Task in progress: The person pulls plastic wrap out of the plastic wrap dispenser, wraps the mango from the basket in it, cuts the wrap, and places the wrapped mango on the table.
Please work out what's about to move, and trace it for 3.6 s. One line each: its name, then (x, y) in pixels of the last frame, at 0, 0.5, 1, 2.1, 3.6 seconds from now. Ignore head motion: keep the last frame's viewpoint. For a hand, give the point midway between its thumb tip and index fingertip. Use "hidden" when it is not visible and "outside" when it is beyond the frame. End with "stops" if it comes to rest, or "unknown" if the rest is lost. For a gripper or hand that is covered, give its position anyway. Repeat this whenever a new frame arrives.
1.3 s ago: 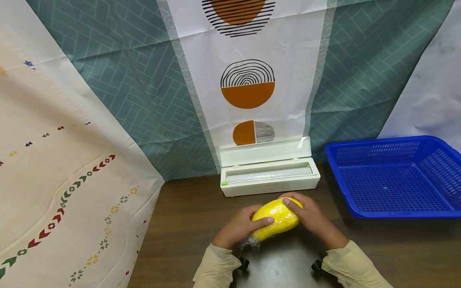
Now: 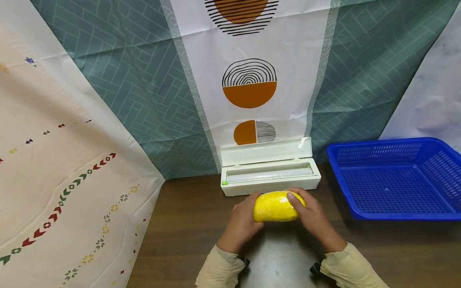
left hand: (260, 209) (263, 206) (264, 196) (250, 197) (261, 206)

